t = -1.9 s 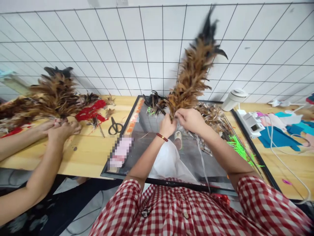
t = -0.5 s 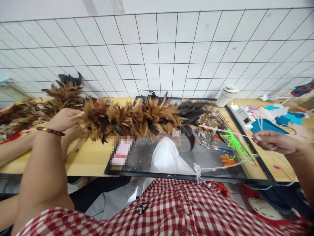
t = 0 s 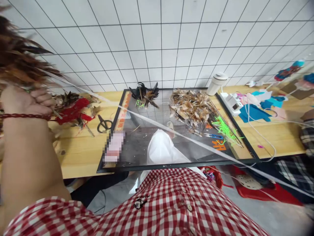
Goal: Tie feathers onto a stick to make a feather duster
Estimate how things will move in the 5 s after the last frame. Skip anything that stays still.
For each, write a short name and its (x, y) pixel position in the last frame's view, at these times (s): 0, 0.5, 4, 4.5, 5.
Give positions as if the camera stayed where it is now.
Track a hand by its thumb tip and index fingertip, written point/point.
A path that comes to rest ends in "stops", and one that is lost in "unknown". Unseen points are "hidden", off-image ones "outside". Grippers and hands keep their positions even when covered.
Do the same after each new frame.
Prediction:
brown feather duster with black tip: hidden (109, 31) (72, 39) (159, 56) (162, 70)
white string: (227, 126) (242, 140) hidden (186, 139) (184, 134)

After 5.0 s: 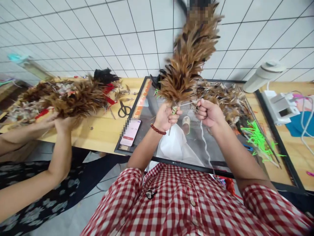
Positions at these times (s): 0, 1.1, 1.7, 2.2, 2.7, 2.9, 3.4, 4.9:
brown feather duster with black tip: (191, 52) (164, 57) (166, 108) (167, 98) (169, 83) (159, 89) (173, 105) (171, 104)
white string: (203, 134) (183, 145) (193, 72) (183, 151) (184, 149) (184, 148) (183, 150) (172, 152)
left hand: (174, 101)/(176, 108) (153, 113)/(153, 112) (117, 126)/(116, 133) unknown
right hand: (198, 99)/(199, 105) (145, 115)/(148, 117) (198, 64)/(207, 67) (202, 145)/(209, 145) unknown

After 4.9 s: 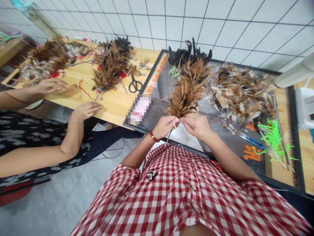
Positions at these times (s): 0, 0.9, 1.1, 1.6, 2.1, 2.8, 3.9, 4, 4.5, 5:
white string: (180, 134) (181, 134) (181, 128) (179, 127) (180, 125) (183, 126) (183, 135) (184, 134) (195, 125) (184, 130)
left hand: (180, 119)/(178, 127) (175, 128)/(179, 129) (175, 130)/(177, 130) (174, 132)/(175, 133) (167, 124)/(172, 125) (174, 129)/(174, 133) (180, 127)/(181, 128) (180, 128)/(181, 127) (179, 128)/(179, 124) (180, 125)/(178, 125)
right hand: (182, 120)/(179, 121) (181, 119)/(177, 118) (183, 123)/(177, 120) (183, 122)/(181, 122) (186, 126)/(186, 126) (191, 127)/(190, 125) (181, 135)/(182, 128) (180, 137)/(181, 132) (198, 126)/(197, 123) (180, 130)/(182, 133)

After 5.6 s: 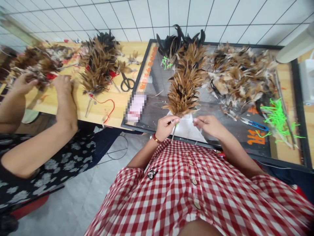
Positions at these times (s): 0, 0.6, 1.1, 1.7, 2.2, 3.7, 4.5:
white string: (194, 126) (186, 129) (184, 131) stops
left hand: (179, 120)/(181, 121) (178, 118)/(178, 120) (180, 119)/(179, 121) (177, 122)/(179, 122) (176, 123)/(179, 120) (177, 122)/(174, 116) (176, 124)/(177, 124)
right hand: (193, 120)/(194, 127) (183, 121)/(180, 122) (181, 122)/(180, 122) (180, 121)/(180, 124) (178, 124)/(178, 122) (179, 122)/(178, 123) (179, 121)/(178, 123)

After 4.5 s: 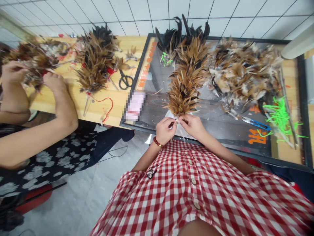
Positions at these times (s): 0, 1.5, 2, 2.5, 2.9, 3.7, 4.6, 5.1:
white string: (182, 130) (184, 123) (186, 126) (192, 134) (186, 128) (186, 130) (188, 130) (189, 131)
left hand: (175, 123)/(177, 123) (177, 125)/(180, 121) (181, 128)/(181, 123) (178, 125)/(181, 124) (182, 130)/(182, 125) (180, 126)/(183, 124) (184, 128)/(185, 128) (184, 125)/(187, 123)
right hand: (179, 121)/(178, 122) (189, 123)/(188, 125) (186, 123)/(182, 123) (195, 126)/(191, 130) (184, 125)/(180, 124) (184, 124)/(184, 126) (192, 123)/(188, 124) (184, 127)/(190, 133)

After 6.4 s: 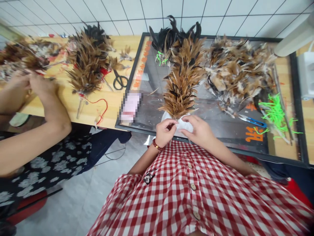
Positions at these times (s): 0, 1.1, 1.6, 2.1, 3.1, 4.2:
white string: (180, 123) (177, 122) (176, 123) (178, 126) (179, 128) (183, 130)
left hand: (177, 125)/(179, 124) (172, 119)/(170, 122) (174, 124)/(170, 123) (177, 134)/(179, 128) (177, 122)/(174, 125) (176, 127)/(175, 126)
right hand: (184, 128)/(183, 121) (178, 123)/(173, 123) (176, 122)/(174, 124) (180, 126)/(179, 129) (179, 127)/(181, 129) (189, 128)/(187, 133)

